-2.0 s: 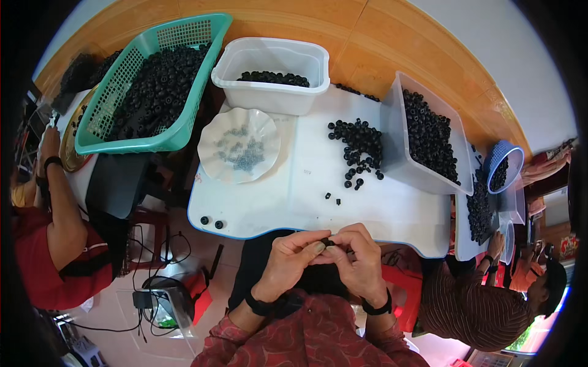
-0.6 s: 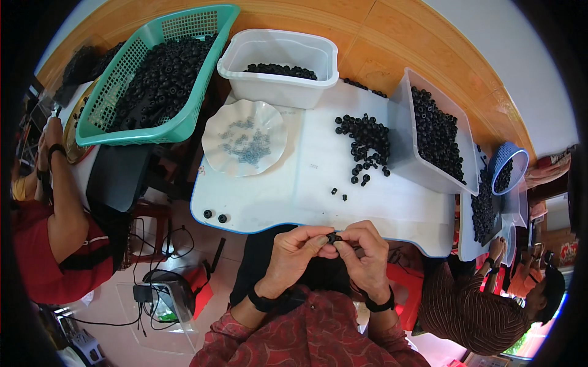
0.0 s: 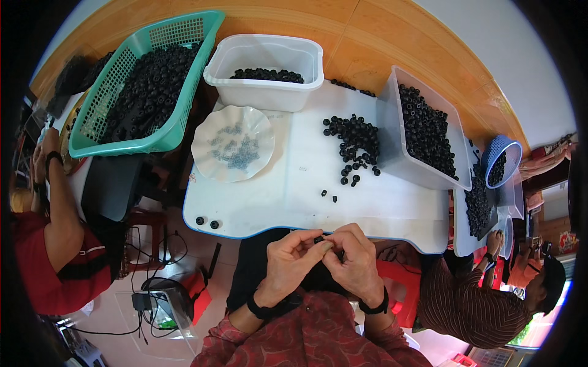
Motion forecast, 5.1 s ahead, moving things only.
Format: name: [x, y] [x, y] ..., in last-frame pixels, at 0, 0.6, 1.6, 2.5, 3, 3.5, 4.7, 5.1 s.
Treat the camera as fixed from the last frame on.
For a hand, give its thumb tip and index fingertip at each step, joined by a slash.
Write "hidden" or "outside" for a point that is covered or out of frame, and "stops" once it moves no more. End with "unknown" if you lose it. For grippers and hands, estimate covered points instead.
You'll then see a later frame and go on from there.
left hand: [322, 245]/[323, 231] [324, 245]/[324, 233] [313, 237]/[325, 231] [315, 239]/[322, 230] [315, 237]/[322, 226] [306, 239]/[310, 224] [314, 260]/[312, 236] [316, 250]/[313, 227]
right hand: [328, 247]/[332, 240] [331, 246]/[334, 240] [331, 242]/[332, 236] [303, 239]/[312, 225] [305, 235]/[312, 221] [317, 243]/[313, 218] [318, 267]/[311, 248] [315, 263]/[314, 240]

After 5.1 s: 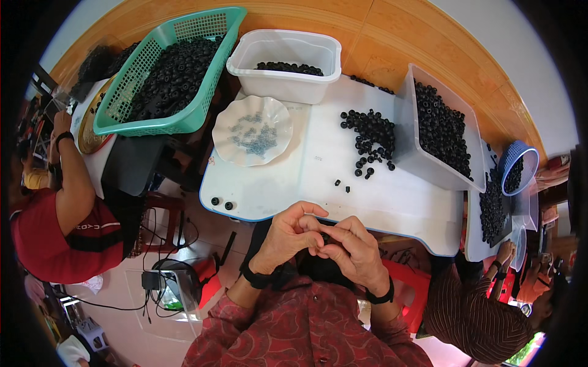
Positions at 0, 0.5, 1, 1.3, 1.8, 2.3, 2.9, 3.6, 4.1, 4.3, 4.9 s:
black plastic wheel-shaped part: [324, 237] [329, 235] [331, 236] [336, 234] [332, 228] [328, 222] [326, 222] stops
left hand: [324, 237]/[324, 214] [329, 253]/[335, 215] [333, 254]/[338, 220] [333, 247]/[337, 215] [328, 229]/[334, 213] [321, 224]/[327, 212] [318, 223]/[323, 211] [318, 218]/[323, 211] [318, 218]/[323, 211] [316, 219]/[322, 215] [316, 218]/[321, 217]
right hand: [322, 250]/[322, 226] [324, 244]/[330, 227] [327, 242]/[333, 229] [329, 244]/[336, 228] [326, 241]/[336, 220] [328, 232]/[336, 230] [333, 227]/[329, 226] [333, 225]/[327, 229] [330, 222]/[326, 231] [325, 226]/[327, 231] [321, 230]/[327, 228]

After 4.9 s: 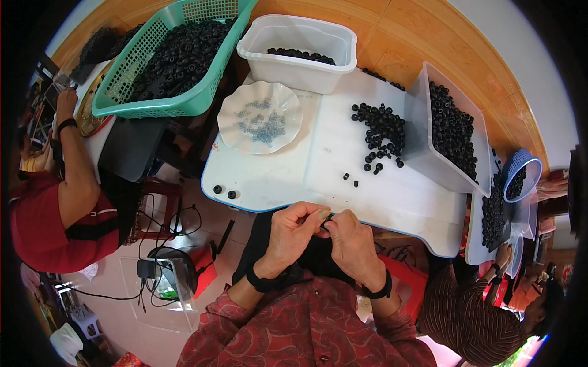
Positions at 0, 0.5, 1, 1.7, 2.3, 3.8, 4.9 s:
black plastic wheel-shaped part: [329, 217] [329, 219] [328, 220] [332, 226] [335, 229] [345, 226] hidden
left hand: [324, 213]/[328, 211] [322, 211]/[328, 203] [324, 213]/[328, 199] [333, 245]/[337, 208] [331, 231]/[337, 210] [345, 243]/[348, 205] [319, 53]/[322, 63]
right hand: [328, 225]/[334, 223] [329, 224]/[335, 204] [326, 227]/[328, 207] [323, 233]/[334, 216] [328, 239]/[333, 221] [351, 232]/[344, 216] [363, 199]/[362, 194]

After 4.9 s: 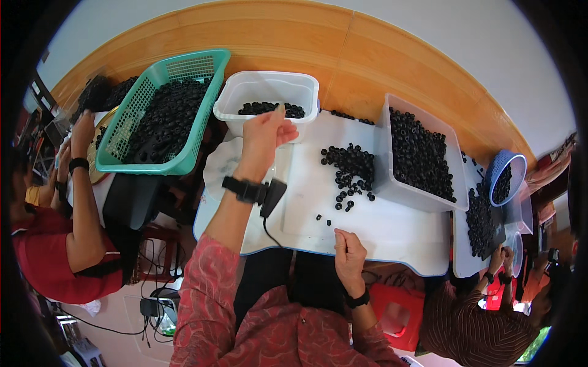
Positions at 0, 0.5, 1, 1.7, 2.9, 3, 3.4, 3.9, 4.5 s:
black plastic wheel-shaped part: [338, 206] [338, 206] [338, 206] [339, 207] [324, 237] [322, 238] [320, 241] [316, 247] [314, 250]
left hand: [282, 109]/[287, 117] [300, 199]/[300, 194] [298, 198]/[296, 196] [301, 212]/[301, 209] [312, 237]/[317, 233] [311, 237]/[316, 233] [310, 240]/[316, 237] [307, 246]/[311, 244] [310, 251]/[312, 248]
right hand: [339, 235]/[338, 231] [336, 237]/[336, 233] [339, 233]/[340, 229] [342, 217]/[342, 207] [325, 241]/[327, 235] [324, 242]/[328, 236] [320, 246]/[325, 239] [315, 253]/[321, 246] [315, 256]/[316, 248]

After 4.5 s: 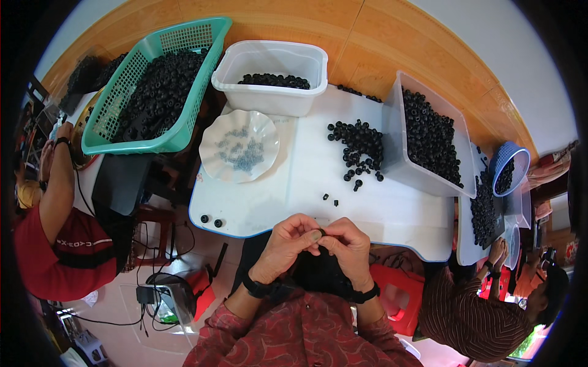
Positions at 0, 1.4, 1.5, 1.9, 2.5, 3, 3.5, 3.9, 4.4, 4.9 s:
black plastic wheel-shaped part: [322, 233] hidden hidden [314, 225] [315, 228] [313, 226] stops
small black cylindrical insert: [336, 203] [331, 215] [331, 216] [324, 224] [324, 224] [323, 225] [321, 224] [319, 225] [317, 228] [317, 229]
left hand: [316, 234]/[319, 229] [304, 225]/[312, 216] [305, 225]/[312, 216] [302, 224]/[315, 214] [307, 228]/[316, 219] [303, 227]/[314, 216] [303, 228]/[312, 217] stops
right hand: [322, 239]/[323, 230] [335, 217]/[337, 204] [334, 219]/[337, 205] [328, 229]/[331, 215] [327, 230]/[330, 216] [326, 230]/[330, 217] [323, 230]/[327, 217] [323, 230]/[325, 219] [321, 232]/[322, 221] [320, 233]/[322, 223]

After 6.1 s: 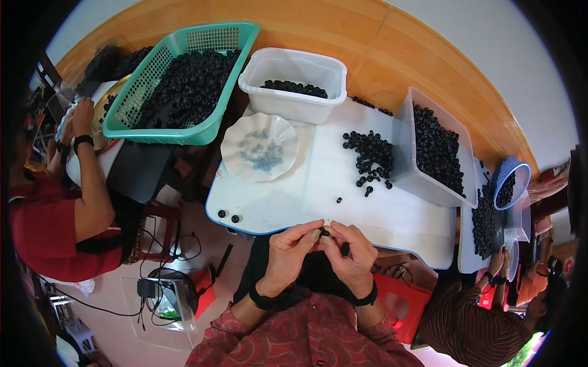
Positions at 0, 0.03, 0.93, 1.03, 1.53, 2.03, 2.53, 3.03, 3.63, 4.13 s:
black plastic wheel-shaped part: [323, 232] [322, 232] [320, 229] [320, 230] [316, 232] [312, 235] [305, 211] [312, 93] hidden hidden
left hand: [315, 233]/[321, 222] [315, 234]/[320, 222] [314, 234]/[317, 223] [314, 235]/[318, 223] [315, 242]/[320, 236] [299, 232]/[314, 222] [298, 199]/[309, 204] [311, 81]/[316, 92] [363, 156]/[364, 149] [370, 172]/[375, 163]
right hand: [328, 237]/[334, 223] [328, 237]/[334, 224] [331, 241]/[337, 225] [338, 238]/[343, 223] [304, 237]/[309, 229] [298, 254]/[321, 221] [327, 233]/[340, 217] [348, 220]/[352, 215] [348, 220]/[356, 213] [345, 206]/[371, 195]

